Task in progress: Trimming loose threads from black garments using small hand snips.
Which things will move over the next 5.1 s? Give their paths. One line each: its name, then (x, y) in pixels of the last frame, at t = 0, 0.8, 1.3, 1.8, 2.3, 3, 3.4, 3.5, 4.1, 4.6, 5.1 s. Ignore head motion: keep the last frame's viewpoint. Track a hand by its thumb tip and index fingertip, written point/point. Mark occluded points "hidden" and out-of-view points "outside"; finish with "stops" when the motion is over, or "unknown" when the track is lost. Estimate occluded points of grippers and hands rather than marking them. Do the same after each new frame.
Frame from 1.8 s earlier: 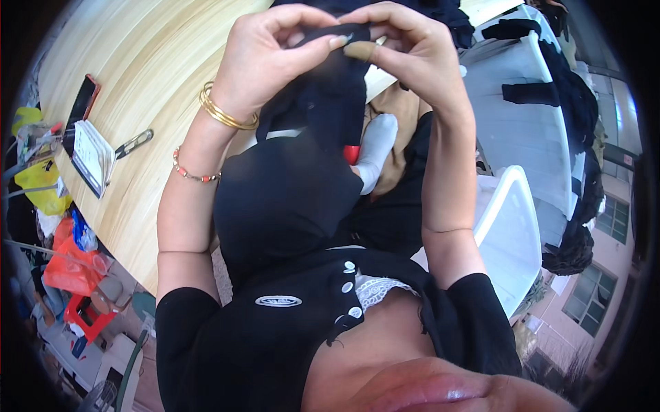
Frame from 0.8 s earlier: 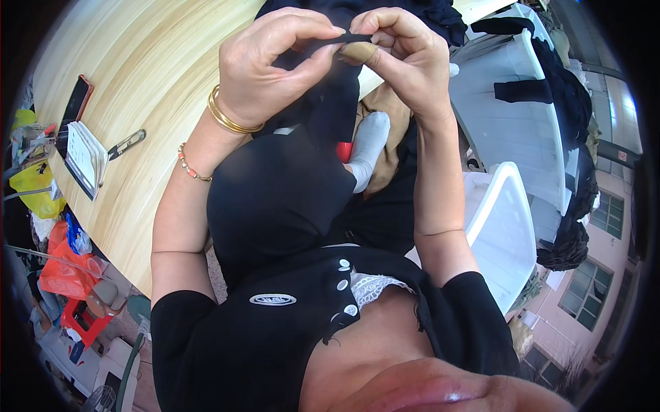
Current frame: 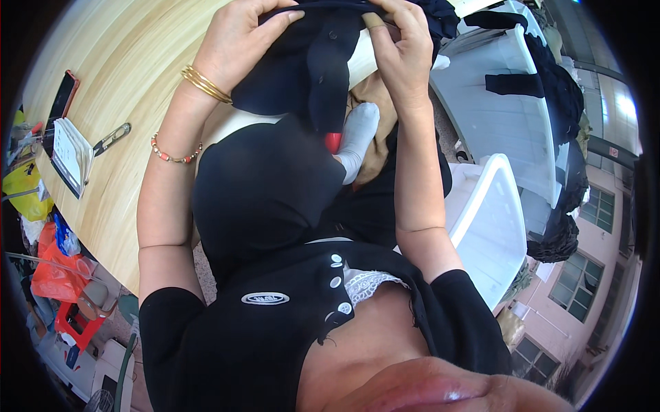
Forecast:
dark navy buttoned garment: (301, 67) (322, 69) (307, 75) (306, 71) (312, 74) (316, 76) (318, 73) (318, 73) (325, 79) (329, 82) (323, 77)
left hand: (290, 18)/(292, 9) (300, 20)/(297, 16) (313, 22)/(313, 15) (299, 7)/(308, 9) (314, 16)/(318, 14) (318, 25)/(323, 14) (321, 29)/(323, 8) (319, 28)/(320, 8) (330, 22)/(328, 17) (320, 35)/(327, 26) (319, 32)/(324, 16)
right hand: (364, 15)/outside (387, 46)/(386, 28) (337, 56)/(332, 40) (332, 44)/(326, 26) (350, 41)/(345, 35) (357, 39)/(350, 32) (358, 28)/(347, 15) (356, 29)/(347, 15) (343, 37)/(348, 16) (346, 43)/(355, 25) (340, 35)/(348, 21)

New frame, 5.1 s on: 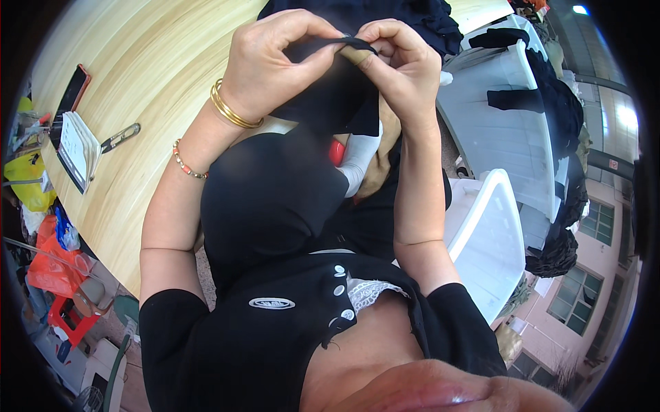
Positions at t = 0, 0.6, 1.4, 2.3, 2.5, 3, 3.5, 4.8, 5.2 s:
dark navy buttoned garment: (332, 91) (323, 80) (321, 81) (326, 80) (321, 86) (323, 92) (325, 93) (343, 93) (345, 81)
left hand: (330, 48)/(335, 32) (306, 40)/(311, 30) (283, 60)/(282, 58) (331, 38)/(332, 30) (331, 37)/(335, 31) (334, 41)/(341, 41) (334, 48)/(340, 46) (340, 58)/(351, 43) (332, 57)/(344, 42)
right hand: (350, 51)/(358, 38) (378, 62)/(378, 49) (390, 57)/(391, 48) (355, 60)/(351, 48) (347, 58)/(343, 47) (351, 71)/(348, 60) (361, 68)/(356, 56) (366, 64)/(366, 44) (359, 61)/(359, 45)

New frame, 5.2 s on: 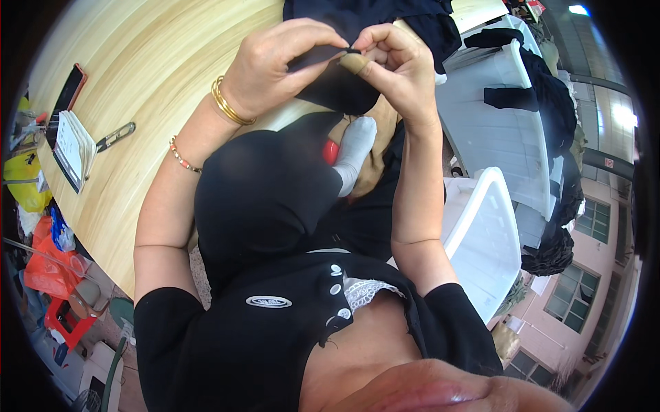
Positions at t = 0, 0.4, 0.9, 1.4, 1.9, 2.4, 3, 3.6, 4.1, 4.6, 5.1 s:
dark navy buttoned garment: (338, 80) (351, 5) (363, 76) outside hidden hidden hidden hidden hidden hidden hidden
dark navy buttoned garment: hidden outside outside outside outside outside (384, 7) (332, 22) (368, 19) (314, 78) outside
left hand: (326, 57)/(338, 42) (299, 37)/(309, 23) (252, 366)/(277, 373) (117, 140)/(125, 130) (342, 60)/(359, 38) (282, 40)/(294, 39) (321, 23)/(322, 22) (297, 11)/(299, 2) outside (273, 20)/(279, 19) (284, 35)/(288, 36)
right hand: (353, 61)/(353, 45) (325, 56)/(323, 40) (278, 68)/(286, 88) (593, 70)/(590, 65) (511, 127)/(514, 123) (425, 88)/(422, 79) (375, 77)/(384, 82) (368, 42)/(385, 19) (463, 51)/(457, 40) (361, 70)/(352, 54) (299, 64)/(288, 49)

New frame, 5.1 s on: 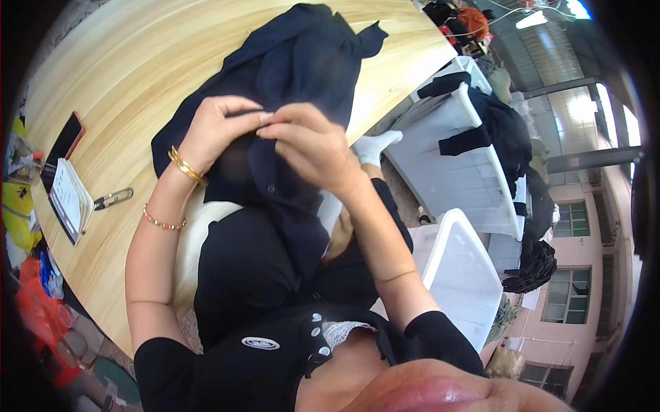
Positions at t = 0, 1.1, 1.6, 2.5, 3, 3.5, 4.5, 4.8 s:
dark navy buttoned garment: (284, 93) (267, 172) (268, 173) (270, 173) (277, 180) (279, 181) (289, 183) (292, 182)
left hand: (264, 118)/(267, 117) (281, 112)/(288, 113) (280, 111)/(287, 112) (284, 111)/(290, 112) (299, 137)/(295, 111) (288, 125)/(288, 108) (284, 131)/(292, 120) (287, 130)/(292, 119)
right hand: (278, 145)/(269, 133) (306, 138)/(304, 130) (309, 137)/(303, 132) (311, 134)/(303, 129) (317, 126)/(313, 117) (310, 125)/(307, 113) (303, 135)/(307, 118) (298, 131)/(305, 117)

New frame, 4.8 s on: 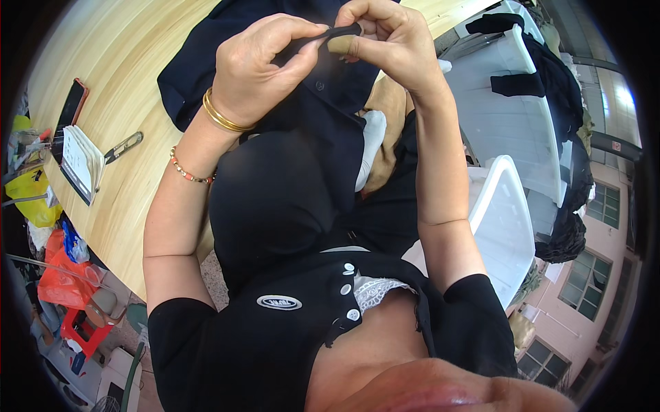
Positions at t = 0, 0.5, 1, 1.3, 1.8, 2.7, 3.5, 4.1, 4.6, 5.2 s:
dark navy buttoned garment: (318, 98) (315, 91) (323, 100) (316, 81) (312, 87) (347, 86) (319, 92) (333, 95) (320, 99) (329, 102)
left hand: (315, 43)/(320, 29) (307, 39)/(315, 33) (315, 52)/(326, 46) (305, 39)/(306, 28) (300, 37)/(302, 30) (319, 45)/(319, 42) (318, 48)/(322, 48) (328, 40)/(330, 41) (336, 36)/(342, 41) (347, 56)/(342, 37)
right hand: (329, 43)/(336, 26) (331, 43)/(326, 16) (336, 44)/(327, 30) (365, 29)/(365, 9) (354, 77)/(355, 64) (417, 77)/(410, 58) (339, 65)/(342, 58) (396, 77)/(389, 64) (359, 59)/(350, 51) (366, 51)/(354, 41)

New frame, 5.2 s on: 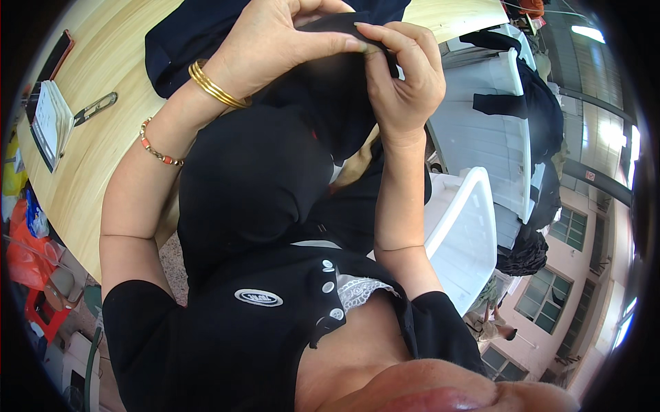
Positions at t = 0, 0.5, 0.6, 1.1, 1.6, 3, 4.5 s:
left hand: (356, 41)/(353, 21) (341, 30)/(340, 21) (340, 31)/(340, 24) (338, 36)/(341, 29) (339, 40)/(346, 29) (329, 30)/(327, 24) (280, 31)/(278, 28)
right hand: (373, 41)/(366, 28) (367, 39)/(369, 24) (362, 45)/(368, 18) (353, 50)/(359, 26) (352, 53)/(364, 33) (344, 39)/(357, 30) (392, 75)/(391, 60)

